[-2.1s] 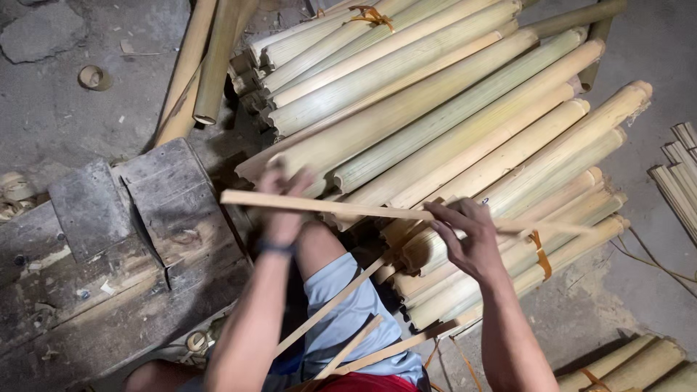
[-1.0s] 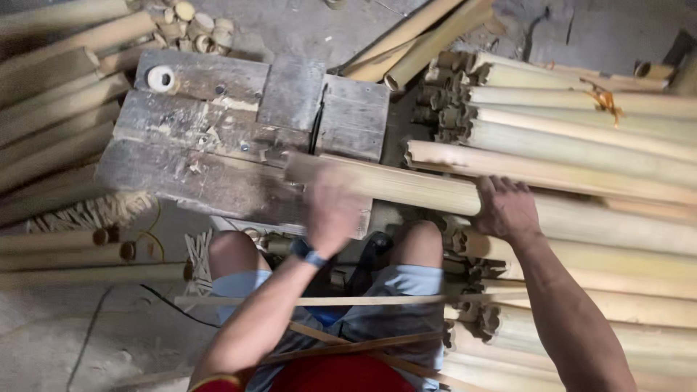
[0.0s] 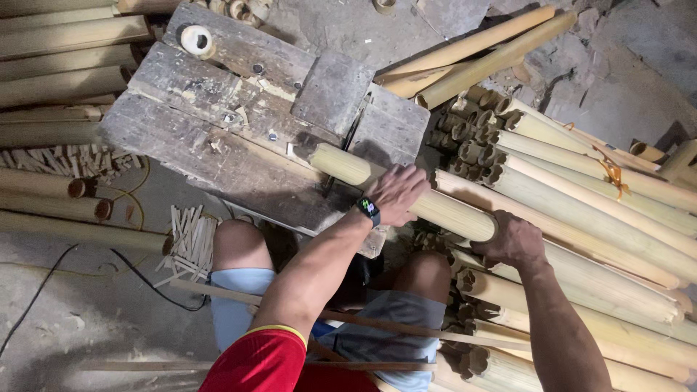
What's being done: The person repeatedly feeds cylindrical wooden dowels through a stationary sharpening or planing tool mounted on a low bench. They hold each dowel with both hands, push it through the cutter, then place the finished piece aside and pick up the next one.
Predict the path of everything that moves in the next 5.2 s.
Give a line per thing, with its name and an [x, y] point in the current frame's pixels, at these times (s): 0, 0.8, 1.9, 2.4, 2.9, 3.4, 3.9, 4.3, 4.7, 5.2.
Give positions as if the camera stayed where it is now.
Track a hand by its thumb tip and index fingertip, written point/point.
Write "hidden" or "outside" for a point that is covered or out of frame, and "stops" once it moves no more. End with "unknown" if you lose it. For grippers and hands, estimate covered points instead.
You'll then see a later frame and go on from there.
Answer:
thin flat bamboo measuring strip: hidden hidden hidden hidden [496, 292] [499, 294] [575, 273] [496, 240] [406, 202] hidden
pale cream bamboo tube: [490, 226] [486, 225] [503, 226] [507, 266] [502, 301] [500, 300] [575, 265] [623, 230] [407, 206] [476, 244]
left hand: [412, 211]/[422, 180] [404, 196]/[419, 169] [408, 204]/[421, 170] [385, 205]/[356, 176] [375, 251]/[340, 227] [367, 255]/[343, 245] [290, 151]/[276, 141] [396, 213]/[392, 119] [382, 177]/[387, 148] [410, 250]/[410, 227]
right hand: [470, 247]/[494, 221] [466, 243]/[488, 220] [476, 227]/[483, 213] [501, 242]/[505, 259] [508, 285]/[509, 270] [538, 292]/[529, 277] [664, 308]/[675, 311] [590, 260]/[611, 245] [461, 287]/[463, 221] [456, 265]/[479, 228]

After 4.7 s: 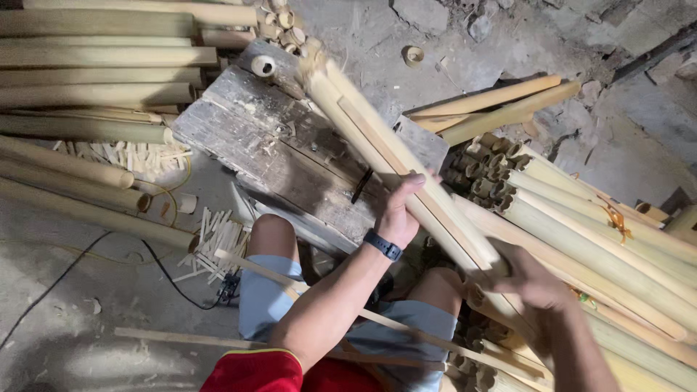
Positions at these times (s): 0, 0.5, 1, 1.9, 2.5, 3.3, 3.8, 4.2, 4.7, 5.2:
thin flat bamboo measuring strip: [436, 209] hidden hidden hidden hidden hidden [438, 224] [467, 227] [481, 280] outside
pale cream bamboo tube: [436, 212] [490, 263] [486, 251] [486, 244] [490, 243] [478, 255] [441, 246] [140, 124] [10, 123] hidden
left hand: [421, 181]/[423, 163] [431, 260]/[432, 240] [419, 232]/[424, 196] [428, 230]/[435, 194] [431, 230]/[433, 187] [342, 230]/[340, 189] [297, 221]/[301, 194] [200, 196]/[183, 194] [149, 145]/[80, 133] [409, 253]/[415, 240]
right hand: [480, 288]/[481, 235] [471, 282]/[493, 249] [476, 271]/[489, 241] [477, 264]/[495, 247] [483, 264]/[494, 242] [484, 277]/[496, 239] [453, 264]/[472, 230] [498, 248]/[526, 250] [485, 311]/[502, 327] outside

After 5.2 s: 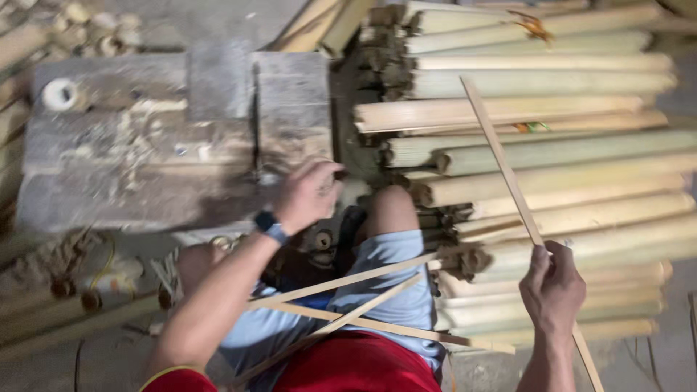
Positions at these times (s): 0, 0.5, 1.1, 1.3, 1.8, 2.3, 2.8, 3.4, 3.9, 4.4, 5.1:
thin flat bamboo measuring strip: [534, 234] [558, 293] [535, 259] [467, 220] [414, 189] hidden hidden hidden hidden hidden hidden
pale green bamboo tube: [566, 150] [616, 158] [607, 184] [477, 193] [469, 201] [457, 158] [420, 129] [414, 122] [411, 116] [408, 110] [415, 158]
left hand: [333, 183]/[330, 167] [466, 191]/[452, 150] [398, 209]/[400, 173] [272, 233]/[265, 206] [249, 229]/[242, 218] [342, 179]/[340, 147] [341, 155]/[327, 117] [349, 147]/[332, 107] [340, 144]/[332, 107] [334, 141]/[320, 99] [279, 165]/[237, 151]
right hand: [538, 246]/[542, 251] [554, 292]/[560, 288] [533, 270]/[542, 250] [477, 233]/[478, 210] [409, 213]/[408, 176] [432, 165]/[423, 136] [419, 149]/[414, 122] [406, 146]/[419, 118] [401, 147]/[421, 115] [392, 140]/[411, 109] [414, 172]/[429, 142]

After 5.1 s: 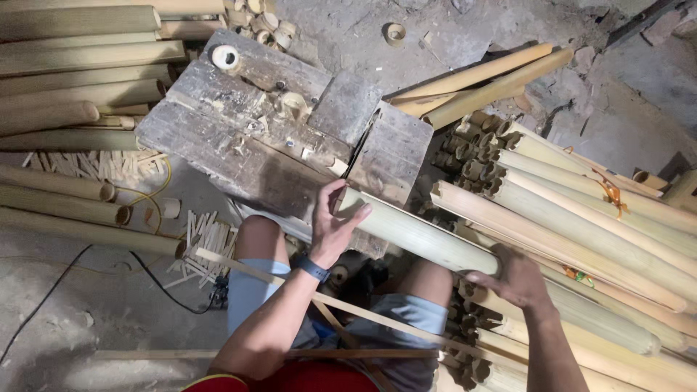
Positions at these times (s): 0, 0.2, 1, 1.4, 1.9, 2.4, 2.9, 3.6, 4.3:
thin flat bamboo measuring strip: hidden [498, 270] [507, 315] hidden hidden hidden hidden hidden hidden
pale green bamboo tube: [495, 270] [495, 284] [512, 319] [585, 300] [648, 322] [460, 254] [481, 246] [486, 235] [493, 232]
left hand: [369, 210]/[338, 179] [375, 235]/[339, 193] [345, 249]/[336, 242] [335, 166]/[344, 153] [406, 173]/[391, 105] [393, 182]/[389, 178] [406, 232]/[412, 195] [407, 213]/[412, 180] [411, 213]/[420, 176]
right hand: [470, 274]/[491, 255] [516, 269]/[510, 262] [560, 315]/[553, 304] outside [635, 321]/[656, 290] [462, 280]/[492, 248] [486, 271]/[499, 240] [484, 260]/[503, 232] [487, 255]/[512, 240]

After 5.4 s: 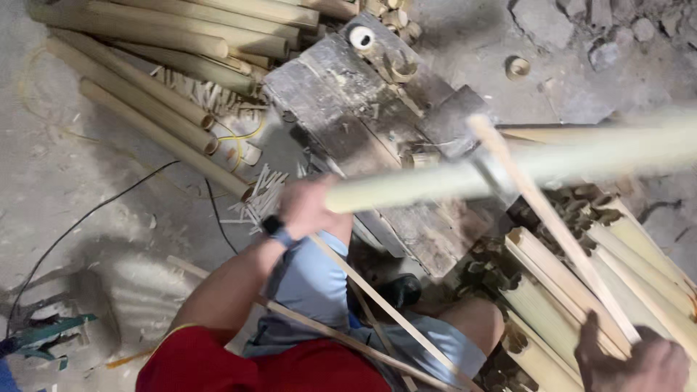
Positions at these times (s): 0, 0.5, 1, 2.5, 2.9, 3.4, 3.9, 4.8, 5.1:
thin flat bamboo measuring strip: [588, 272] [562, 294] [541, 313] outside [514, 336] [530, 334] [560, 334] [586, 319] [586, 317]
pale green bamboo tube: [523, 166] [180, 118] [187, 82] stops
yellow-green bamboo tube: hidden hidden hidden [582, 375] [507, 344] [521, 339] [560, 348] [574, 323] [580, 324]
left hand: [341, 210]/[336, 181] [233, 158]/[230, 165] [275, 87]/[258, 56] [479, 280]/[495, 237] [375, 230]/[388, 221] [423, 228]/[426, 215] [474, 283]/[502, 261] [498, 227]/[505, 220] [499, 232]/[517, 224]

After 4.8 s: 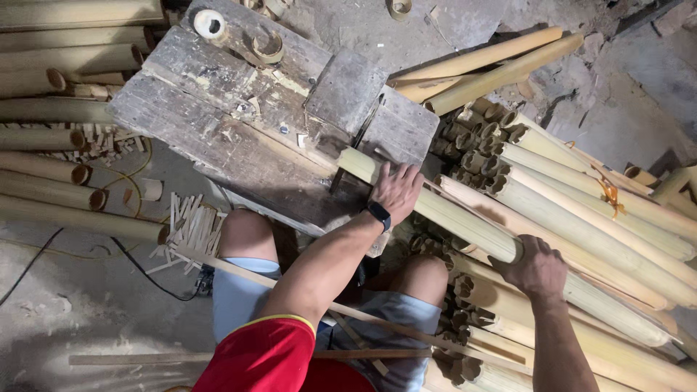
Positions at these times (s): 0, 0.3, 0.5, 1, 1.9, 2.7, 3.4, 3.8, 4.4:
thin flat bamboo measuring strip: [512, 234] [511, 232] [511, 231] [509, 228] [511, 226] [525, 217] [532, 216] [536, 216] [541, 214]
yellow-green bamboo tube: [501, 245] [506, 244] [502, 244] [507, 246] [509, 244] [512, 234] [511, 228] [510, 226] [524, 239]
left hand: [414, 183]/[418, 174] [416, 188]/[429, 174] [413, 199]/[430, 177] [406, 203]/[434, 180] [404, 199]/[432, 172] [414, 183]/[432, 161] [412, 183]/[424, 161] [410, 191]/[423, 159] [418, 199]/[430, 164]
right hand: [491, 259]/[521, 240] [498, 261]/[521, 245] [492, 257]/[517, 245] [486, 265]/[521, 237] [504, 248]/[521, 237] [512, 224]/[531, 251] [512, 211]/[526, 233] [510, 205]/[529, 219] [521, 213]/[529, 235]

